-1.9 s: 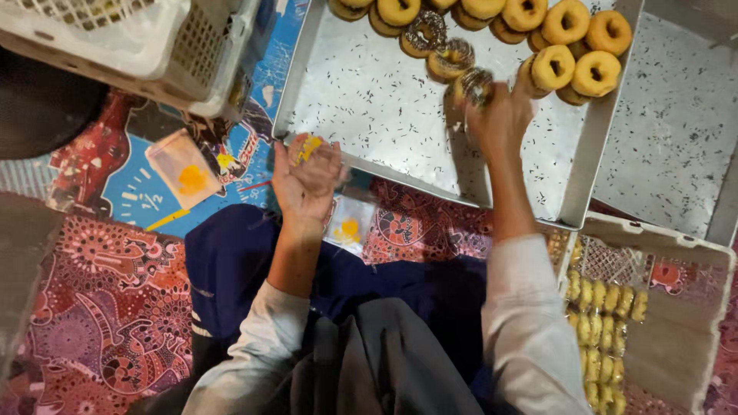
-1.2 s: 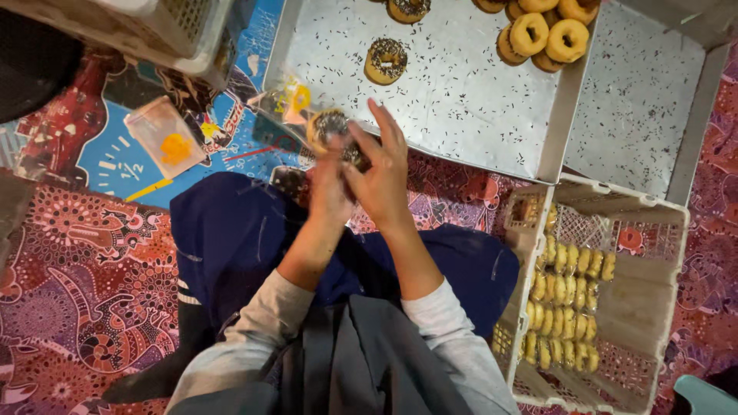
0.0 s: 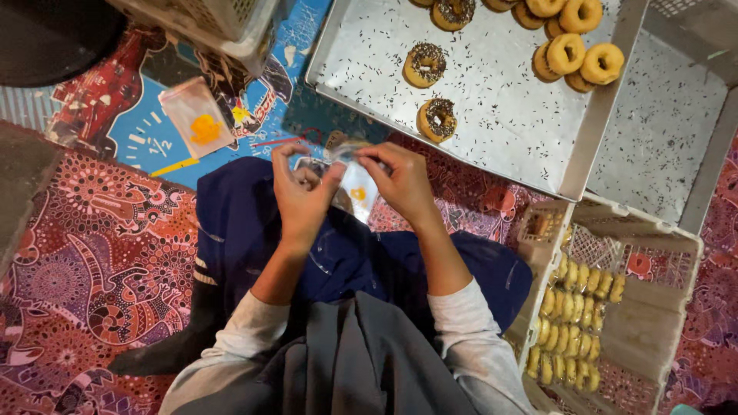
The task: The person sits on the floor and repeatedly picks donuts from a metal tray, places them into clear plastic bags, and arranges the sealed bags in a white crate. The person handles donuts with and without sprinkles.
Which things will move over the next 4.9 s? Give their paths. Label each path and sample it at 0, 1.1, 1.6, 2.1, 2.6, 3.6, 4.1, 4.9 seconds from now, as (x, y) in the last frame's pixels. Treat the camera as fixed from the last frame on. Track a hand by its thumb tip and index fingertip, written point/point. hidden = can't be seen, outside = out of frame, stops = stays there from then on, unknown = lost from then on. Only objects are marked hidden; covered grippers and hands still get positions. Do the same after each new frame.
chocolate sprinkle donut: (437, 119) (437, 120) (366, 170) (336, 151) (277, 231) (296, 234) (289, 219) (374, 214)
clear plastic bag with yellow logo: (334, 156) (318, 134) (306, 136) (324, 140) (277, 223) (290, 224) (289, 217) (375, 213)
left hand: (335, 168)/(310, 157) (295, 121)/(297, 121) (272, 134)/(301, 122) (358, 210)/(306, 166) (261, 212)/(272, 209) (254, 219)/(272, 215) (265, 216)/(269, 231) (365, 189)/(372, 183)
right hand: (360, 163)/(357, 154) (420, 126)/(466, 104) (361, 194)/(371, 157) (341, 178)/(355, 133) (281, 228)/(290, 233) (309, 218)/(300, 213) (314, 216)/(317, 218) (393, 178)/(411, 172)

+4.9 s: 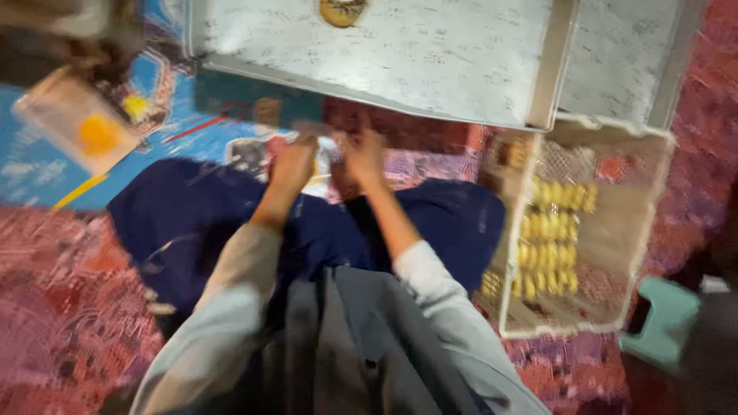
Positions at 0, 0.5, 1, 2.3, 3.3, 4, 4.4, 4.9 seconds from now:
chocolate sprinkle donut: (316, 190) (362, 173) (362, 173) (362, 173) (362, 173) (362, 173) (362, 173) hidden
chocolate sprinkle donut: (343, 9) (343, 9) (343, 9) (227, 127) (197, 256) (215, 240) (184, 219) (348, 165)
clear plastic bag with yellow logo: (317, 189) (362, 172) (362, 172) (362, 172) (362, 172) (362, 172) (362, 172) hidden
clear plastic bag with yellow logo: (321, 156) (303, 147) (276, 121) (180, 88) (187, 247) (210, 234) (184, 220) (347, 164)
clear plastic bag with yellow logo: hidden hidden hidden hidden (290, 182) (290, 182) (290, 182) (311, 157)
left hand: (304, 154)/(310, 145) (273, 144)/(266, 137) (295, 167)/(284, 153) (177, 88)/(167, 72) (168, 234)/(177, 224) (150, 238)/(148, 224) (159, 246)/(171, 250) (306, 161)/(300, 153)
right hand: (333, 135)/(352, 123) (292, 170)/(291, 150) (290, 159)/(286, 123) (219, 152)/(224, 97) (183, 252)/(171, 242) (230, 225)/(219, 214) (215, 211)/(220, 211) (353, 150)/(357, 141)

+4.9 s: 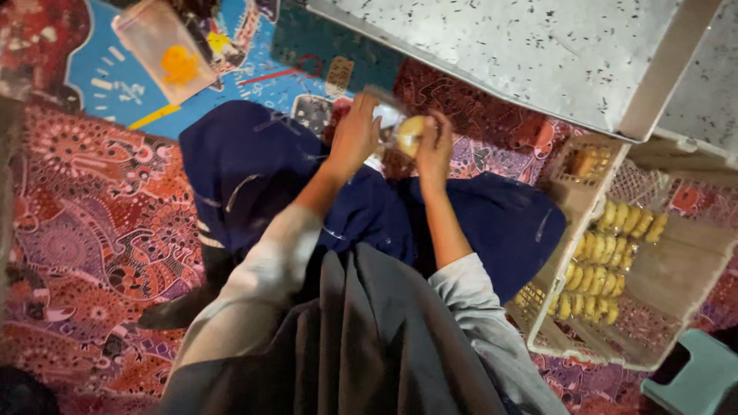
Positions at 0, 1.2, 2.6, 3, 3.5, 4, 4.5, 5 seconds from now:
chocolate sprinkle donut: (412, 135) (421, 156) (421, 156) (421, 156) (421, 156) (421, 156) (421, 156) hidden
chocolate sprinkle donut: hidden hidden (306, 98) (257, 211) (280, 198) (282, 196) (276, 177) (412, 148)
clear plastic bag with yellow logo: (412, 134) (421, 155) (421, 155) (421, 155) (421, 155) (421, 155) (421, 155) hidden
clear plastic bag with yellow logo: (384, 118) (319, 67) (280, 92) (249, 200) (264, 194) (275, 188) (276, 175) (414, 148)
left hand: (375, 121)/(371, 112) (310, 63)/(288, 37) (329, 155)/(309, 119) (238, 176)/(255, 174) (264, 178)/(266, 170) (235, 176)/(252, 164) (248, 173)/(251, 192) (406, 140)/(396, 140)
right hand: (423, 121)/(428, 112) (353, 118)/(347, 89) (321, 130)/(316, 70) (258, 201)/(255, 194) (271, 150)/(257, 136) (292, 180)/(283, 166) (297, 170)/(304, 174) (422, 147)/(432, 135)

